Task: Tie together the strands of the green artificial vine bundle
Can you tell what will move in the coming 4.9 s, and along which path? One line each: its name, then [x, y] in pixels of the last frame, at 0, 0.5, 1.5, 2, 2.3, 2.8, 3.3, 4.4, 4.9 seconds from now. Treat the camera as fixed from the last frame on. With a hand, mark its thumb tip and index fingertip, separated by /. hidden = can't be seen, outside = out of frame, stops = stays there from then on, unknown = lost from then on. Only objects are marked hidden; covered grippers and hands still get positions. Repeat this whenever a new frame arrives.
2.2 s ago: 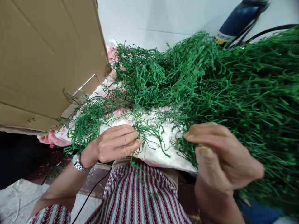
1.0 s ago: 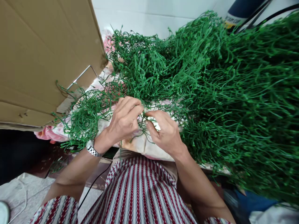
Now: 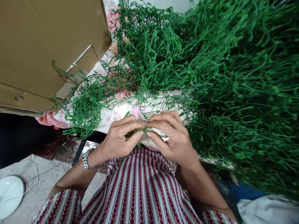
small green artificial vine bundle: [142, 131] [140, 136] [148, 156] [148, 144] [149, 144] [148, 146] [149, 159] [149, 138] [152, 140]
left hand: [141, 131]/[146, 129] [142, 136]/[144, 139] [150, 151]/[139, 158] [147, 143]/[148, 143] [148, 141]/[149, 142] [141, 142]/[142, 148] [152, 156]/[149, 162] [151, 130]/[156, 128] [148, 138]/[151, 142]
right hand: [150, 133]/[147, 127] [146, 139]/[147, 136] [150, 156]/[156, 158] [149, 147]/[148, 136] [148, 147]/[148, 134] [156, 145]/[153, 148] [152, 161]/[153, 163] [154, 137]/[153, 137] [153, 145]/[155, 142]

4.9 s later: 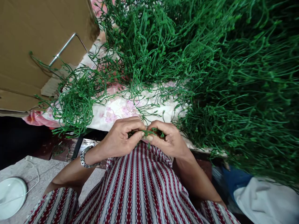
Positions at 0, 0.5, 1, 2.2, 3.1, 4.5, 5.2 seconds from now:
small green artificial vine bundle: [146, 133] [144, 153] [145, 130] [139, 136] [139, 149] [134, 137] [131, 133]
left hand: [142, 132]/[145, 135] [142, 157]/[132, 155] [147, 127]/[145, 129] [141, 128]/[136, 131] [141, 143]/[132, 145] [138, 122]/[138, 124] [136, 115]/[133, 117]
right hand: [147, 138]/[149, 136] [147, 156]/[153, 160] [154, 126]/[152, 128] [145, 132]/[141, 129] [153, 148]/[154, 150] [139, 132]/[143, 135] [188, 115]/[183, 120]

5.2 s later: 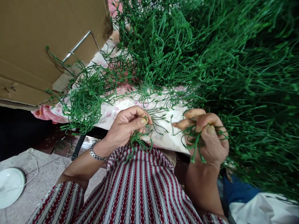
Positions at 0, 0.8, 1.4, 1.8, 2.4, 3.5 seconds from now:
small green artificial vine bundle: [143, 137] [154, 132] [154, 136] [157, 137] [154, 142] [157, 146]
left hand: [149, 119]/[146, 120] [152, 133]/[153, 123] [148, 129]/[149, 130] [153, 135]/[156, 137] [151, 138]/[151, 143] [154, 143]/[154, 148]
right hand: [206, 125]/[200, 129] [154, 134]/[153, 131] [154, 136]/[152, 129] [155, 141]/[157, 139] [153, 144]/[157, 144] [157, 146]/[159, 148]

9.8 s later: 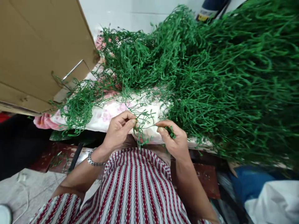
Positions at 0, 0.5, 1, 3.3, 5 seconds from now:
small green artificial vine bundle: [146, 128] [135, 125] [135, 126] [131, 149] [137, 169]
left hand: [136, 120]/[136, 122] [131, 117]/[132, 120] [132, 119]/[133, 119] [130, 150]/[120, 148] unknown
right hand: [160, 129]/[157, 126] [144, 128]/[142, 121] [134, 130]/[134, 126] unknown

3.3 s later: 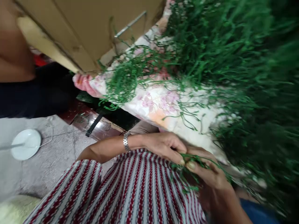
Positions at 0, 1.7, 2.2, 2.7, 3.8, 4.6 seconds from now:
small green artificial vine bundle: [189, 168] [173, 179] [183, 209] [194, 195] [215, 131] [210, 136]

